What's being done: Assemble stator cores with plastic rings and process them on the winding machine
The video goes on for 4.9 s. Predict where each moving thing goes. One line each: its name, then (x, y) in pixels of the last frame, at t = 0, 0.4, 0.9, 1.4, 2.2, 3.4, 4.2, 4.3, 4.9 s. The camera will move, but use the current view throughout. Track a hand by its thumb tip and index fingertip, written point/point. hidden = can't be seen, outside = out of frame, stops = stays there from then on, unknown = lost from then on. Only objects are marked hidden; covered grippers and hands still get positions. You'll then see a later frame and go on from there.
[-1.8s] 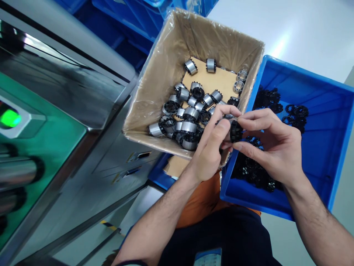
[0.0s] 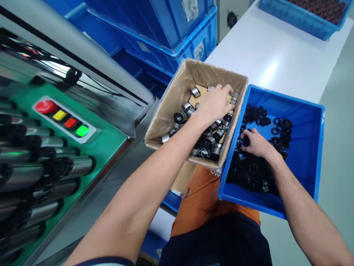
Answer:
steel stator core: (236, 95) (236, 97) (225, 116) (222, 130) (227, 137) (216, 132) (228, 135) stops
steel stator core: (233, 103) (234, 104) (220, 134) (223, 148) (225, 150) (218, 146) (225, 149) stops
handful of black plastic rings: (245, 141) (247, 139) (258, 127) (251, 139) (250, 140) (249, 136) (253, 141) stops
left hand: (229, 107)/(229, 94) (230, 107)/(232, 102) (227, 103)/(224, 114) (216, 116)/(231, 122) (221, 122)/(237, 136) (211, 114)/(221, 130) (227, 121)/(235, 130) (228, 122)/(237, 130) (230, 124)/(238, 127)
right hand: (241, 148)/(240, 138) (245, 142)/(241, 140) (246, 125)/(246, 118) (229, 142)/(232, 126) (226, 146)/(233, 133) (251, 127)/(245, 132) (234, 134)/(232, 133) stops

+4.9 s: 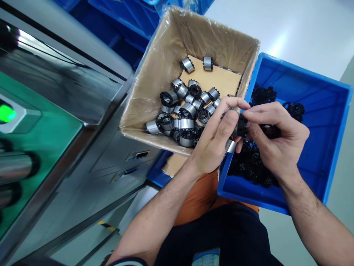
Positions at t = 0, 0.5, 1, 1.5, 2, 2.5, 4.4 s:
steel stator core: (236, 122) (236, 123) (236, 125) (229, 120) (231, 121) (219, 121) (223, 82)
steel stator core: (231, 146) (230, 144) (230, 146) (226, 141) (226, 142) hidden (227, 123)
handful of black plastic rings: (270, 131) (269, 130) (272, 130) (270, 133) (272, 135) (285, 120) (263, 135)
left hand: (239, 104)/(248, 111) (239, 105)/(248, 111) (228, 101)/(249, 109) (225, 98)/(241, 104) (223, 102)/(242, 107) (241, 129)/(225, 102) (227, 106)/(235, 116)
right hand: (244, 120)/(239, 120) (244, 119)/(241, 120) (244, 120)/(243, 120) (229, 135)/(231, 114) (237, 133)/(234, 122) (252, 117)/(255, 104) (227, 139)/(232, 115)

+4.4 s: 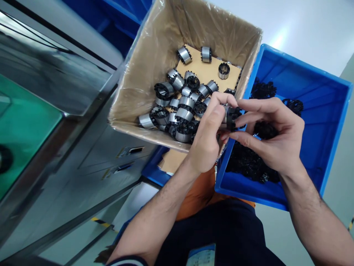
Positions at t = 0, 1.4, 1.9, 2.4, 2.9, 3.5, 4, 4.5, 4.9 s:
steel stator core: (227, 117) (225, 119) (223, 120) (224, 120) (221, 122) (219, 123) (220, 123) (221, 125) (221, 126)
handful of black plastic rings: (265, 130) (264, 129) (266, 127) (263, 128) (263, 129) (262, 129) (263, 132) (264, 135) (266, 139)
left hand: (228, 98)/(235, 110) (225, 111)/(243, 111) (213, 109)/(235, 100) (237, 102)/(247, 91) (220, 121)/(237, 103) (226, 128)/(236, 102) (228, 130)/(235, 106) (227, 128)/(242, 107) (229, 125)/(242, 107)
right hand: (227, 135)/(233, 108) (225, 138)/(228, 117) (223, 133)/(234, 107) (222, 135)/(231, 110) (221, 136)/(232, 109) (219, 137)/(231, 116) (219, 139)/(229, 118) (218, 142)/(228, 127) (220, 144)/(226, 132)

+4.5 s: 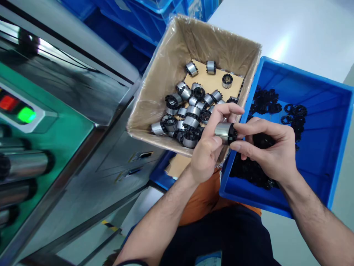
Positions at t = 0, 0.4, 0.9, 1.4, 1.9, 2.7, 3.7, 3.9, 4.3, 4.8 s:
steel stator core: (223, 132) (224, 133) (225, 133) (231, 130) (235, 126) (234, 128) (239, 88) (234, 61) (224, 64) (219, 74)
handful of black plastic rings: (263, 140) (265, 144) (267, 134) (269, 126) (270, 119) hidden hidden hidden hidden hidden
stator core with black rings: (211, 67) (211, 67) (211, 67) (211, 67) (211, 67) (211, 67) (208, 53) (209, 57) (210, 62) (207, 64)
left hand: (229, 135)/(242, 116) (229, 133)/(242, 116) (222, 120)/(235, 127) (226, 114)/(237, 124) (240, 107)/(240, 117) (229, 106)/(241, 116) (208, 65)/(215, 57) (210, 64)/(218, 61) (208, 66)/(211, 67) (193, 59)/(199, 57)
right hand: (220, 148)/(230, 134) (223, 149)/(228, 138) (224, 144)/(222, 134) (266, 111)/(263, 124) (256, 123)/(246, 110) (230, 145)/(235, 121) (237, 99)/(240, 79) (234, 72)/(229, 57) (226, 71)/(220, 60) (219, 78)/(218, 66)

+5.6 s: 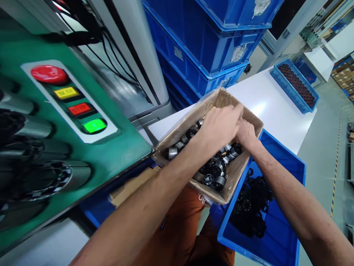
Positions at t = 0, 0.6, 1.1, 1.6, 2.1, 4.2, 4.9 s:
left hand: (232, 126)/(235, 120) (185, 230)/(183, 244) (194, 213)/(194, 219) (202, 208)/(200, 208) outside outside/(132, 239) (220, 127)/(222, 128)
right hand: (234, 126)/(229, 121) (235, 126)/(235, 117) (233, 128)/(228, 119) (232, 124)/(229, 124) unknown

